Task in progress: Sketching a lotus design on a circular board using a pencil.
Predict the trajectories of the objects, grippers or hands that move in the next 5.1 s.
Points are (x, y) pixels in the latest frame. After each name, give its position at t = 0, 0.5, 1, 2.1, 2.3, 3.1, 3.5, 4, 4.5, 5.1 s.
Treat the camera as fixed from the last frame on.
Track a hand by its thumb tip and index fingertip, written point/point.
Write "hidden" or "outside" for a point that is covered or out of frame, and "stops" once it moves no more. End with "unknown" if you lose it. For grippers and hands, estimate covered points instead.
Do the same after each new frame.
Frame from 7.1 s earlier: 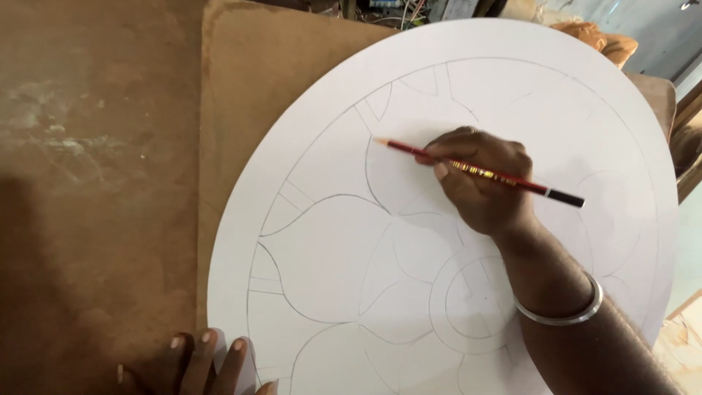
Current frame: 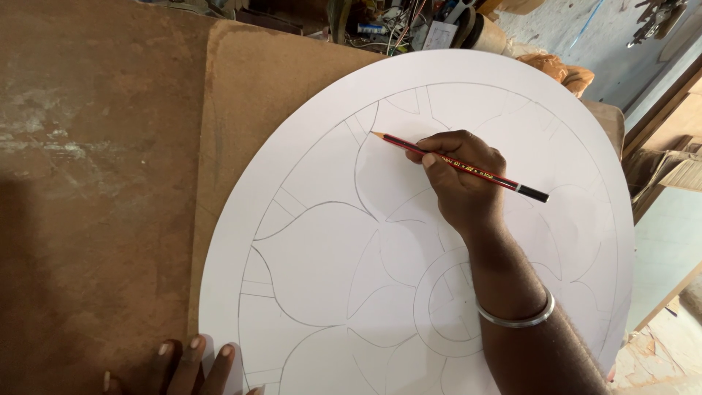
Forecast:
red and black pencil: (461, 167) (457, 177) (465, 251) (409, 259) (402, 253) (369, 153) (391, 275) (398, 367) stops
white circular board with lotus sketch: (422, 252) (422, 252) (422, 252) (459, 224) (451, 212) (390, 206) (367, 248) stops
right hand: (427, 152)/(424, 149) (426, 171)/(420, 167) (444, 238)/(439, 212) (411, 295)/(386, 258) (406, 290)/(377, 253) (358, 163)/(357, 139) (369, 275)/(358, 269) (357, 356)/(358, 354) (349, 357)/(357, 355) (351, 356)/(355, 354)

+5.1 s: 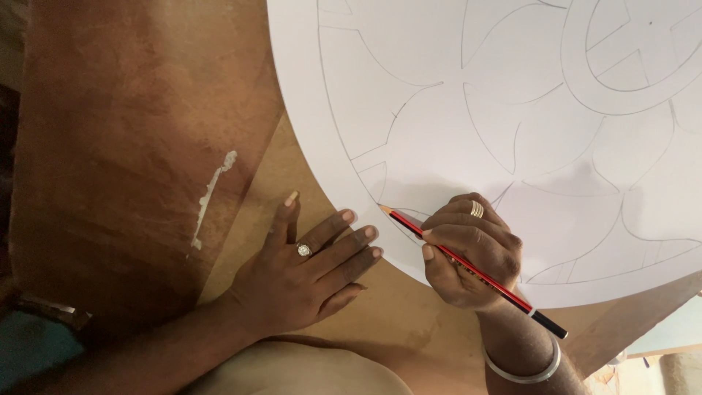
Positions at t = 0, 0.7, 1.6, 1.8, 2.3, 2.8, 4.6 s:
red and black pencil: (473, 270) (473, 269) (474, 269) (474, 268) (476, 266) (490, 256) (488, 253)
right hand: (423, 236)/(431, 236) (425, 234)/(433, 234) (426, 234)/(433, 235) (428, 231)/(435, 232) (428, 233)/(434, 231) (438, 227)/(444, 225) (436, 217)/(444, 218)

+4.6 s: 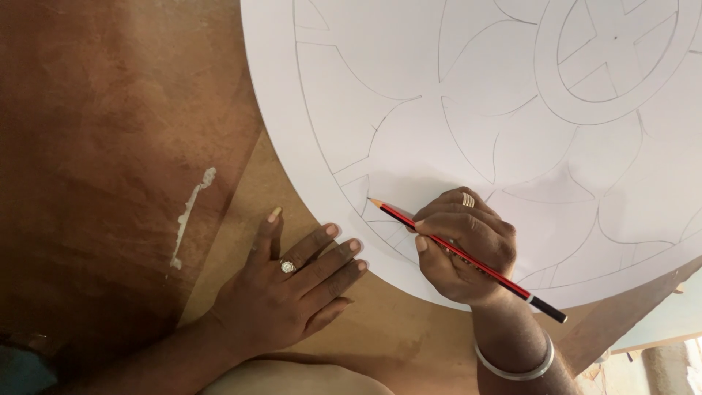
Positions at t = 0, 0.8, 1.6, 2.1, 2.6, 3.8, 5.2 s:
red and black pencil: (467, 259) (466, 252) (475, 241) (475, 238) (473, 236) (467, 227) (474, 222)
right hand: (416, 225)/(424, 226) (419, 218)/(424, 218) (423, 209)/(427, 210) (421, 205)/(426, 206) (420, 201)/(426, 201) (417, 192)/(424, 192) (422, 184)/(427, 186)

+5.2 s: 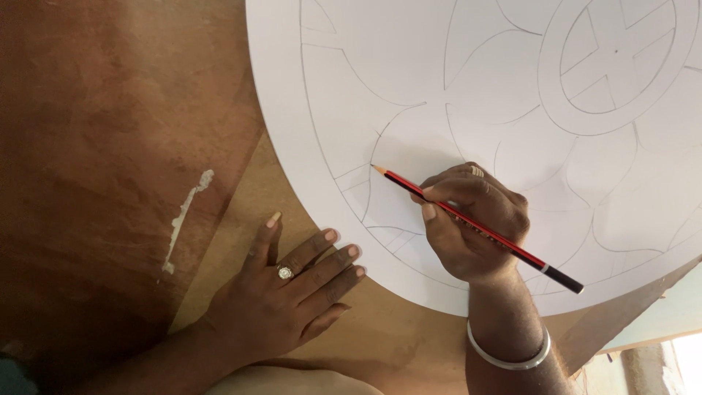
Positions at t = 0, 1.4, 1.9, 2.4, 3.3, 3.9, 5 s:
red and black pencil: (476, 227) (467, 219) (468, 217) (468, 216) (466, 208) (467, 210) (478, 203)
right hand: (425, 189)/(431, 191) (423, 183)/(429, 182) (425, 180)/(432, 179) (427, 177)/(435, 175) (432, 172)/(440, 169) (434, 171)/(445, 168) (446, 163)/(458, 161)

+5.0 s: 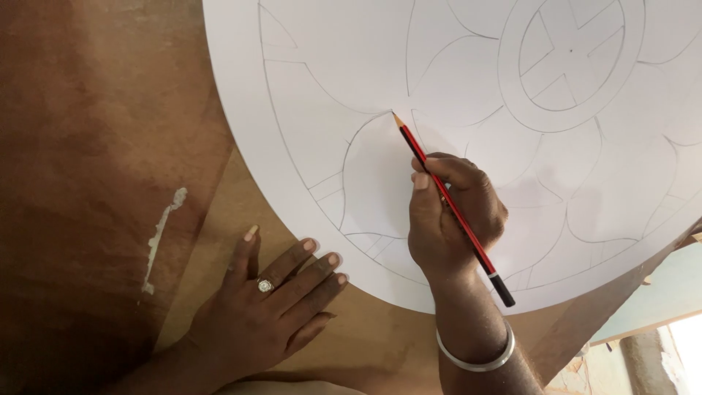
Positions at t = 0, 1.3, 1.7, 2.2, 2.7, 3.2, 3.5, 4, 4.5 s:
red and black pencil: (452, 206) (458, 208) (452, 208) (444, 211) (443, 223) (541, 171) (523, 191) (446, 297) (477, 283)
white circular board with lotus sketch: (461, 134) (461, 134) (461, 134) (461, 134) (461, 134) (479, 128) (483, 124) (486, 180) (458, 168)
left hand: (329, 322)/(338, 278) (330, 323)/(337, 278) (331, 324)/(337, 277) (330, 324)/(336, 277) (328, 323)/(336, 279) (325, 324)/(333, 277) (320, 331)/(325, 282) (301, 336)/(301, 287) (282, 306)/(272, 237)
right hand: (419, 169)/(430, 166) (434, 168)/(440, 164) (426, 167)/(432, 166) (415, 171)/(423, 169) (413, 192)/(420, 184) (495, 171)/(518, 148) (477, 202)/(508, 163) (409, 276)/(456, 257) (437, 274)/(472, 248)

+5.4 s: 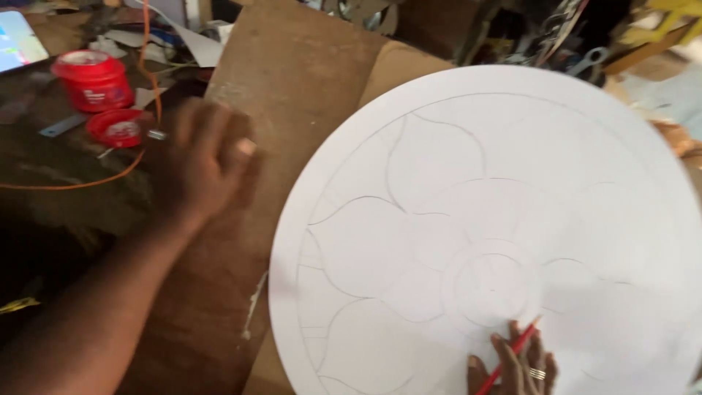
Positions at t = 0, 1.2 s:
white circular board with lotus sketch: (490, 252) (456, 241)
left hand: (249, 145)/(226, 108) (27, 52)/outside

